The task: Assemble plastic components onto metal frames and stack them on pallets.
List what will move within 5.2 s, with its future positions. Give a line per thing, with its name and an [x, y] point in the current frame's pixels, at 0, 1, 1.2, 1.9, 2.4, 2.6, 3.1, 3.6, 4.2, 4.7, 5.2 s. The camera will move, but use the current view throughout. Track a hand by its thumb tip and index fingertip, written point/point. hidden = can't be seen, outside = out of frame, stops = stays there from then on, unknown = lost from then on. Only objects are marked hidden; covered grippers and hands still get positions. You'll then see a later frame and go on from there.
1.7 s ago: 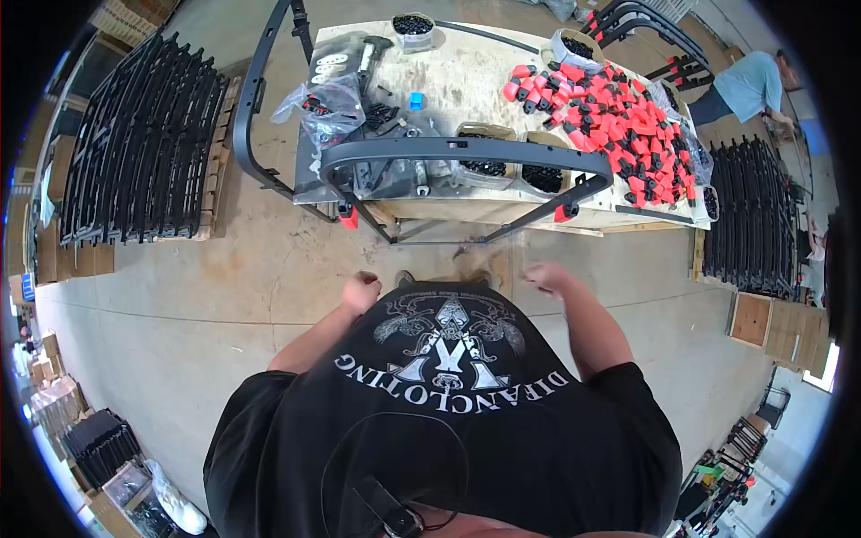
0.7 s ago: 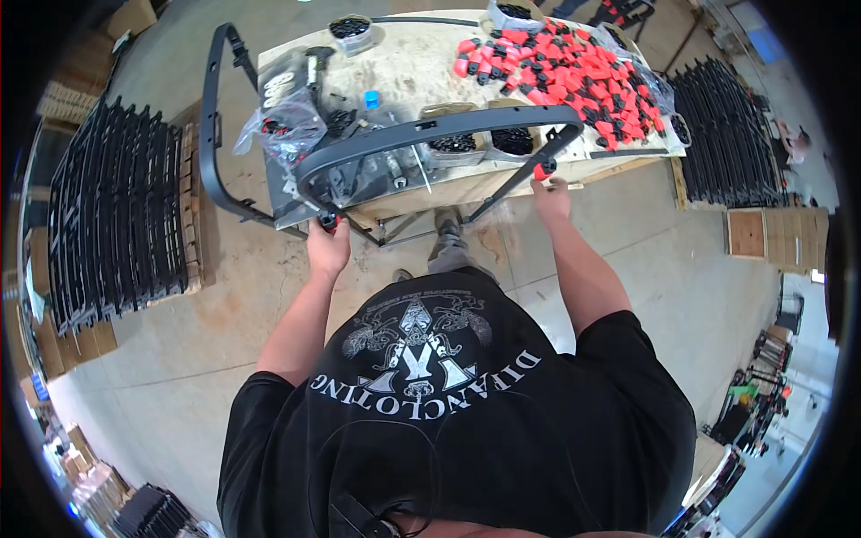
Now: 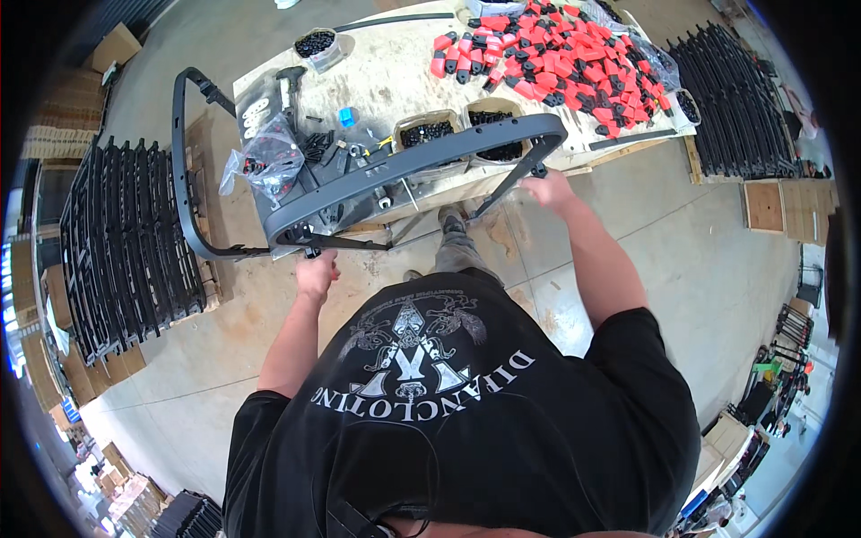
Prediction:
small black latch with red button: hidden hidden hidden hidden hidden hidden hidden hidden hidden [263, 155] [305, 174]
left hand: [333, 252]/[334, 264] [334, 254]/[310, 250] [342, 262]/[306, 242] [339, 244]/[324, 238] [335, 247]/[318, 239] [339, 247]/[318, 241] [327, 265]/[311, 261] [261, 174]/[261, 174] [271, 169]/[266, 164] [250, 157]/[261, 150] [321, 180]/[323, 161]
right hand: [525, 182]/[530, 185] [527, 184]/[539, 185] [528, 184]/[540, 179] [534, 184]/[546, 173] [516, 174]/[530, 162] [560, 152]/[568, 141] [359, 102]/[364, 90] [360, 114]/[366, 106] [362, 126]/[368, 117] [362, 118]/[369, 110] [362, 114]/[369, 103]

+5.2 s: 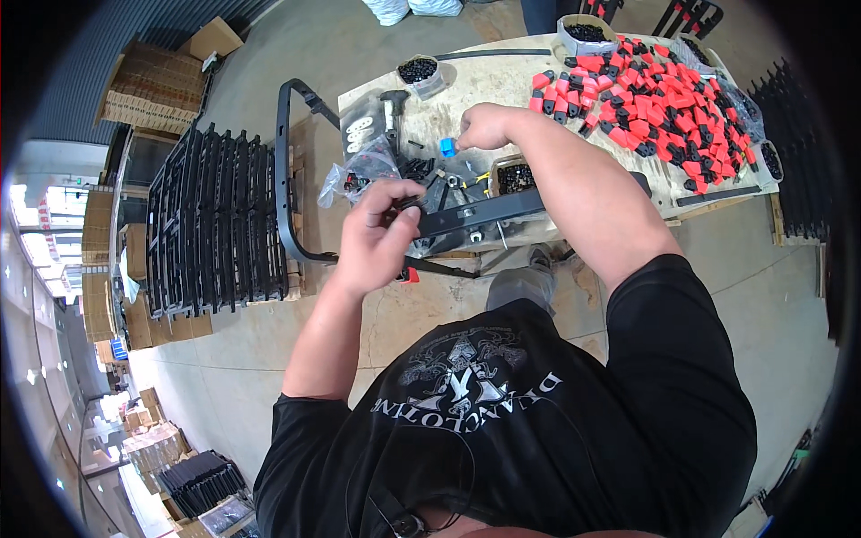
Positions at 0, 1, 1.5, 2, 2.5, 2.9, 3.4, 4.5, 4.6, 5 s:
black U-shaped metal frame: [487, 210] [487, 210] [487, 210] [487, 210] [487, 210] [487, 210] [487, 210] [524, 204] stops
small black latch with red button: [401, 206] [454, 212] [448, 205] [459, 203] [463, 204] [464, 206] [468, 207] hidden hidden hidden
left hand: [415, 214]/[419, 196] [459, 220]/[455, 194] [458, 221]/[456, 198] [464, 214]/[459, 199] [462, 217]/[462, 199] [465, 223]/[467, 198] [460, 222]/[459, 211] [536, 235]/[520, 201] [542, 236]/[526, 201] [546, 228]/[526, 197]

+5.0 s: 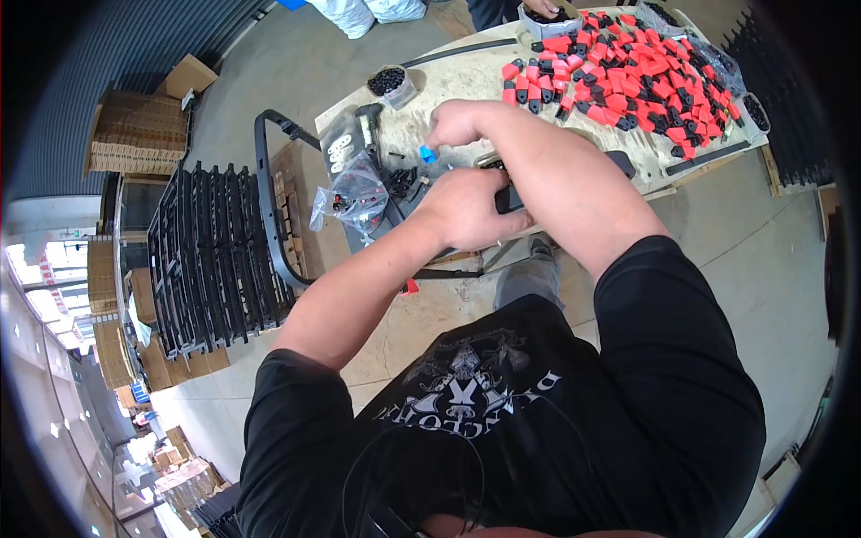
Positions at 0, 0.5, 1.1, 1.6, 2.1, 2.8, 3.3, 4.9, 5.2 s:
black U-shaped metal frame: [506, 199] [477, 206] [477, 206] [479, 209] [512, 270] [673, 234] [785, 181] [744, 115] [744, 115]
small black latch with red button: hidden [447, 218] [447, 220] [446, 233] [480, 291] [685, 248] [798, 198] hidden hidden
left hand: [526, 222]/[504, 194] [440, 207]/[435, 206] [440, 215]/[437, 203] [393, 239]/[385, 246] [416, 259]/[401, 267] [600, 227]/[571, 236] [761, 184]/[735, 191] [472, 386]/[480, 389] [505, 408]/[506, 410]
right hand: [432, 150]/[441, 138] [431, 148]/[446, 145] [440, 139]/[455, 138] [452, 129]/[472, 128] [491, 208]/[500, 198] [739, 211]/[728, 219] unknown

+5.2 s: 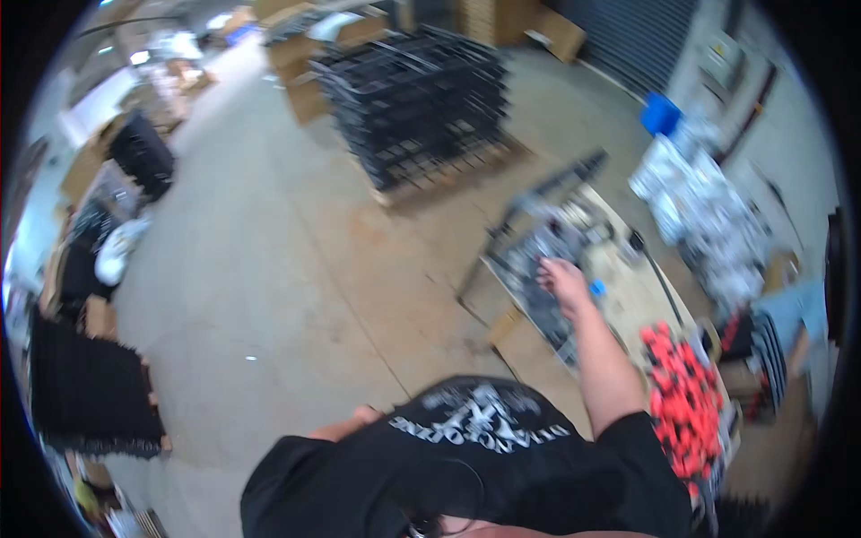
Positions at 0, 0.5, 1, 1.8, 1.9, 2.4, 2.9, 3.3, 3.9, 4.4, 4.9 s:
black U-shaped metal frame: [538, 192] [545, 181] [489, 149] [427, 300] [442, 318] [561, 380] [584, 359] [610, 335] [611, 335] [613, 347] [611, 349]
left hand: [384, 414]/[378, 415] [368, 394]/[369, 399] [354, 339]/[356, 347] [352, 217]/[364, 220] [362, 234]/[369, 247] [501, 268]/[488, 281] [534, 255]/[524, 265] [566, 251]/[557, 260] [567, 251]/[559, 260] [550, 241]/[546, 249] [450, 345]/[440, 349]
right hand: [552, 265]/[548, 270] [525, 174]/[518, 184] [463, 172]/[464, 183] [496, 367]/[511, 359] [512, 382]/[527, 376] [598, 447]/[610, 446] [616, 422]/[627, 421] [644, 401]/[654, 406] [648, 400]/[654, 407] [660, 407]/[662, 402] [611, 393]/[612, 386]

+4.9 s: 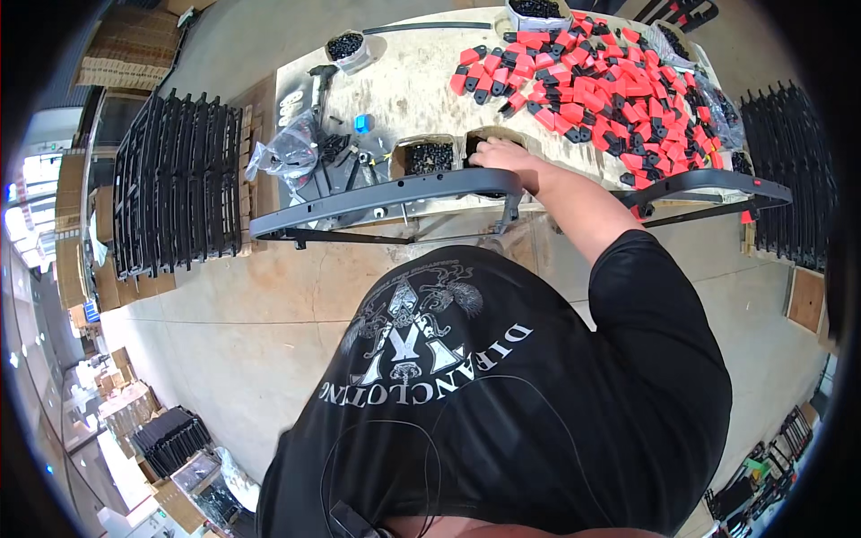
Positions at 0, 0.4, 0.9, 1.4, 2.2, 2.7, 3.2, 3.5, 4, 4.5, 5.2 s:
handful of black screws: hidden hidden [490, 151] [567, 183] [549, 318] [554, 178] [547, 169] [543, 163] [535, 154] [519, 250] [556, 283]
small black nuts: hidden hidden hidden hidden hidden [388, 226] [345, 333] [353, 343] [363, 291] [449, 236] hidden
left hand: [352, 302]/[353, 312] [356, 319]/[362, 326] [358, 289]/[360, 296] [419, 187]/[417, 181] [433, 172]/[434, 168] [384, 202]/[386, 219] [333, 307]/[336, 327] [344, 326]/[346, 343] [358, 276]/[362, 281] [450, 236]/[457, 232] [494, 89]/[496, 79]
right hand: [483, 174]/[480, 164] [489, 184]/[488, 179] [485, 154]/[486, 150] [573, 171]/[566, 178] [557, 302]/[554, 308] [553, 163]/[546, 159] [479, 169]/[485, 164] [483, 173]/[488, 168] [536, 137]/[532, 147] [521, 235]/[511, 239] [570, 270]/[561, 274]

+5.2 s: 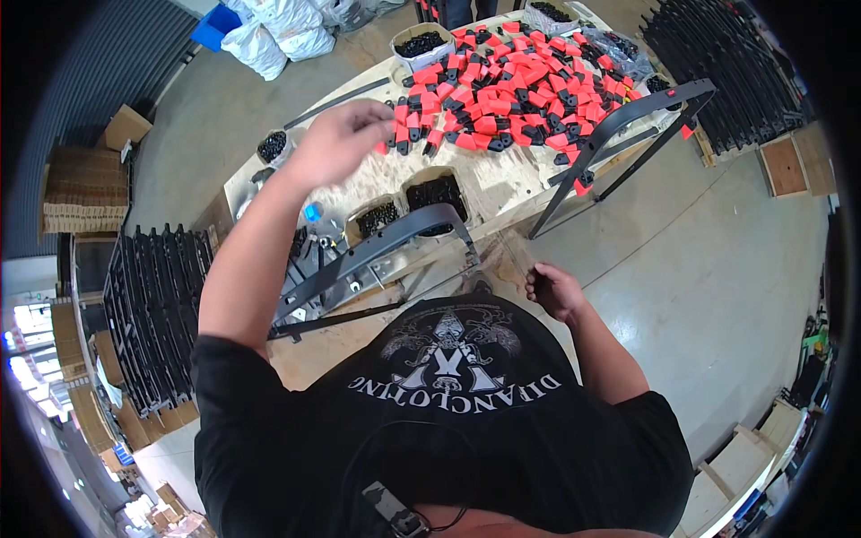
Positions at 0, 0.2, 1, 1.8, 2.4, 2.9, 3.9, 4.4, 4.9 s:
handful of black screws: [533, 282] [554, 298] [569, 323] [549, 276] [527, 289] [530, 338] [498, 263] [492, 248] [488, 244]
red and black plastic foot: hidden hidden [374, 170] [290, 302] [381, 288] [376, 300] [469, 283] [474, 265] [474, 258]
red and black plastic foot: hidden hidden hidden [319, 254] [378, 259] [381, 251] [386, 235] [386, 235] hidden
left hand: [390, 140]/[391, 131] [385, 141]/[378, 126] [378, 152]/[368, 154] [297, 284]/[336, 263] [376, 267]/[387, 269] [383, 282]/[388, 286] [473, 274]/[473, 268] [477, 256]/[475, 245] [472, 253]/[475, 245]
right hand: [539, 264]/[533, 272] [556, 279]/[550, 286] [570, 306]/[568, 312] [545, 260]/[546, 266] [522, 273]/[525, 280] [530, 321]/[527, 324] [488, 246]/[482, 251] [481, 233]/[480, 237] [471, 230]/[475, 237]

